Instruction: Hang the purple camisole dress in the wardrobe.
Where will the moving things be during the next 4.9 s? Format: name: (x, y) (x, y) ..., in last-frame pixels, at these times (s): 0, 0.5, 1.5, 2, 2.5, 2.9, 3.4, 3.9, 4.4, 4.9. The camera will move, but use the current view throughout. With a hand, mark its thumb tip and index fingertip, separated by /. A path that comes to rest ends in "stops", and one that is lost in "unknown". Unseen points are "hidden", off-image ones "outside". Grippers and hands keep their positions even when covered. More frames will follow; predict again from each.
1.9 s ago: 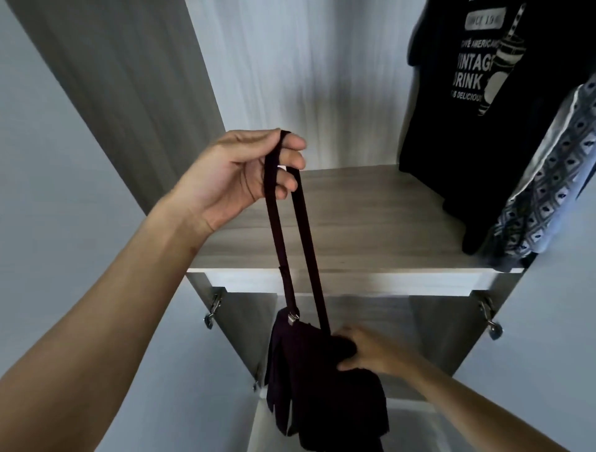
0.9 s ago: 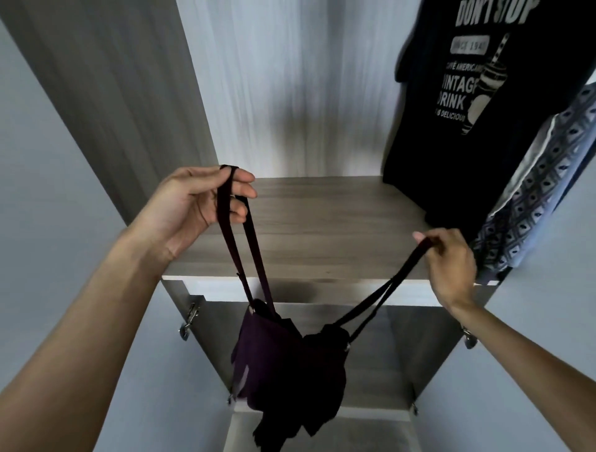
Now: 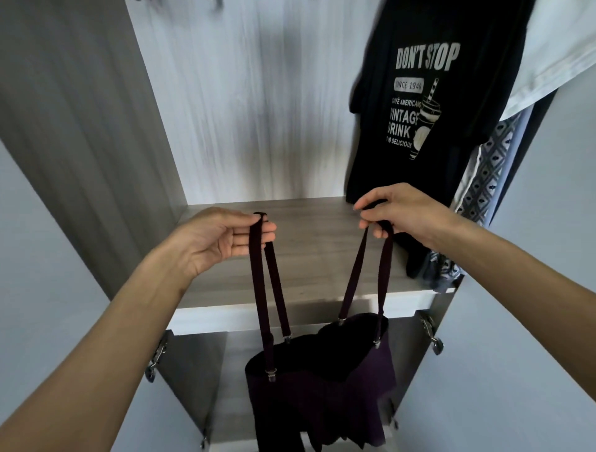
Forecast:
purple camisole dress: (321, 391) (263, 386) (251, 417) (220, 395) outside outside (398, 370) (283, 208) (266, 211) (273, 235)
left hand: (259, 221)/(267, 221) (216, 224)/(227, 223) (231, 195)/(241, 189) (198, 183)/(202, 188) (168, 107)/(172, 126) (199, 132)/(198, 127) outside outside (223, 126)/(226, 132) (230, 210)/(227, 204)
right hand: (364, 214)/(358, 210) (332, 233)/(323, 211) (356, 191)/(365, 193) (353, 172)/(347, 165) (372, 112)/(372, 108) (374, 148)/(374, 118) outside outside (291, 132)/(293, 133) (321, 223)/(320, 218)

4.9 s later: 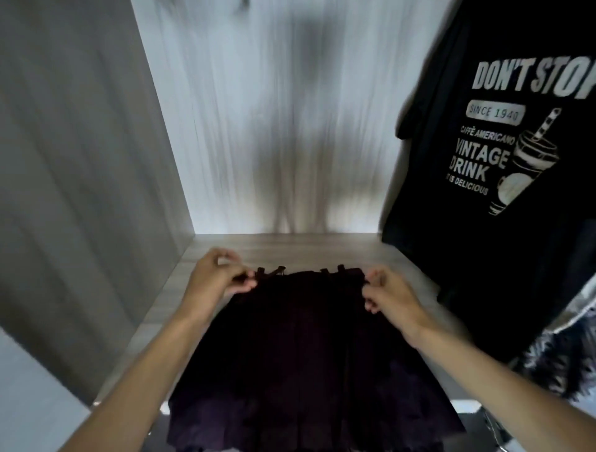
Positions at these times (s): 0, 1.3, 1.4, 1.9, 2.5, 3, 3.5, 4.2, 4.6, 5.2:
purple camisole dress: (307, 359) (194, 290) (194, 290) (194, 290) (194, 290) (194, 290) (334, 382) (345, 391) (347, 403) (349, 418)
black clothes hanger: hidden outside outside outside (249, 35) (303, 288) (373, 337) (357, 323) (342, 320) (345, 300)
left hand: (241, 277)/(239, 268) outside outside (81, 20)/(100, 35) (202, 55)/(167, 16) (285, 269)/(269, 280) (251, 388)/(236, 379) (230, 333)/(231, 327) (234, 322)/(241, 317) (259, 320)/(256, 304)
right hand: (366, 301)/(364, 292) outside outside outside (372, 18)/(353, 10) (354, 305)/(356, 299) (382, 325)/(382, 345) (381, 328)/(365, 317) (353, 327)/(348, 331) (362, 291)/(355, 283)

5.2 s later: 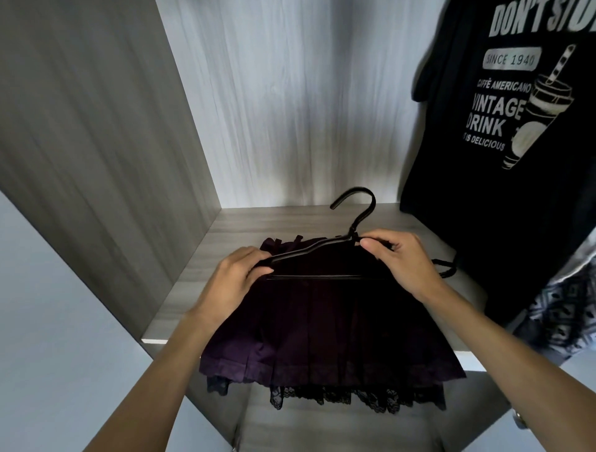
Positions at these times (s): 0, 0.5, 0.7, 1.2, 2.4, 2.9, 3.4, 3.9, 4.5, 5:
purple camisole dress: (328, 322) (317, 313) (319, 313) (312, 313) (308, 303) (273, 234) (228, 242) hidden outside (466, 8)
black clothes hanger: (349, 253) (297, 207) (297, 209) (306, 218) (303, 184) outside outside hidden outside outside
left hand: (271, 269)/(269, 257) (244, 256)/(248, 251) (243, 257)/(247, 251) (245, 256)/(248, 249) (231, 211)/(235, 205) (198, 37)/(204, 43) outside outside outside outside
right hand: (363, 242)/(358, 236) (375, 333)/(380, 320) (380, 302)/(385, 292) (405, 200)/(397, 200) (380, 190)/(378, 177) (413, 26)/(399, 30) outside unknown

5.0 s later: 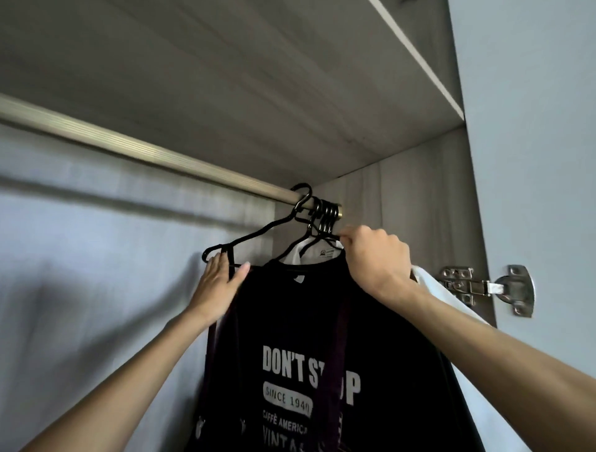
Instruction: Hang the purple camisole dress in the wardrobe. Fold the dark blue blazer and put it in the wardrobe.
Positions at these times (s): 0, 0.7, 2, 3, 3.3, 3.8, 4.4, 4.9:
purple camisole dress: (270, 445) outside outside hidden hidden hidden hidden hidden
black clothes hanger: (293, 233) (310, 261) hidden hidden hidden hidden hidden hidden
left hand: (250, 264)/(229, 251) (211, 400)/(211, 392) outside/(280, 443) unknown
right hand: (354, 237)/(343, 238) (321, 401)/(316, 381) outside unknown

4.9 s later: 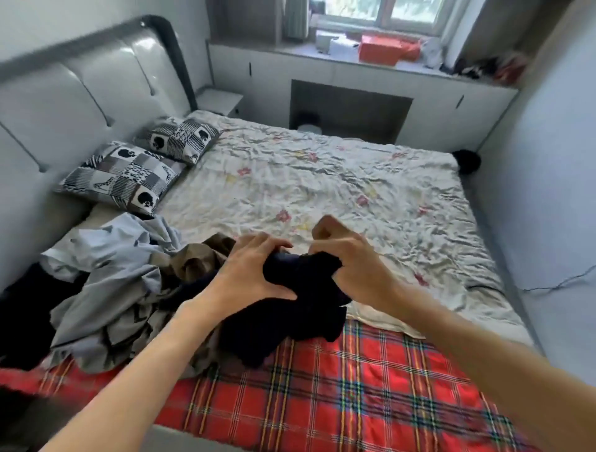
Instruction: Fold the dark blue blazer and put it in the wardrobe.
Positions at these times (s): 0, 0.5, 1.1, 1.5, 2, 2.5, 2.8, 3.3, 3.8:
dark blue blazer: (284, 303) (379, 438) (452, 293) (543, 214) outside (418, 319) (403, 337) (407, 336) (420, 331)
left hand: (300, 300)/(295, 256) (505, 244)/(502, 207) (421, 205)/(408, 187) (476, 175)/(441, 173) (550, 231)/(498, 215) (386, 246)/(369, 227) (413, 341)/(402, 320) (411, 341)/(396, 335) (413, 337)/(389, 329)
right hand: (340, 267)/(319, 262) (436, 364)/(432, 328) outside/(590, 170) outside outside (458, 263)/(465, 248) (459, 377)/(480, 367) (494, 358)/(494, 356) (508, 277)/(507, 276)

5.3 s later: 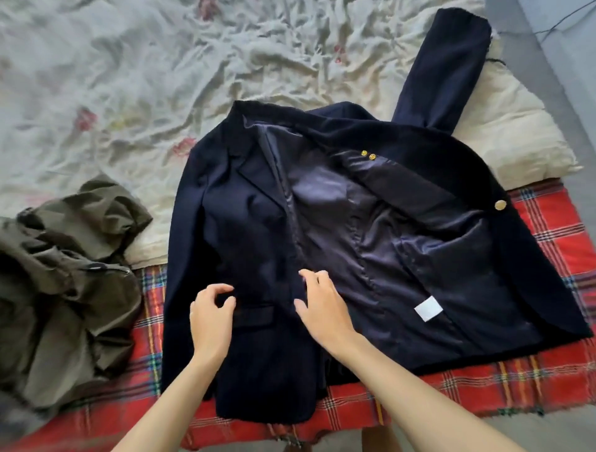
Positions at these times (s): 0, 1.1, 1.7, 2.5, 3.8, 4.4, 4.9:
dark blue blazer: (326, 256) (309, 251) (309, 265) (324, 253) (315, 267) (307, 267) (301, 243)
left hand: (224, 300)/(221, 289) (227, 342)/(220, 332) (189, 365)/(194, 364) (210, 373)/(217, 373) (212, 362)/(208, 358) (186, 240)/(178, 245) (232, 236)/(207, 214)
right hand: (295, 296)/(298, 270) (363, 378)/(352, 334) (407, 397)/(383, 364) (326, 352)/(327, 319) (327, 364)/(304, 343) (246, 213)/(252, 193) (255, 179)/(252, 151)

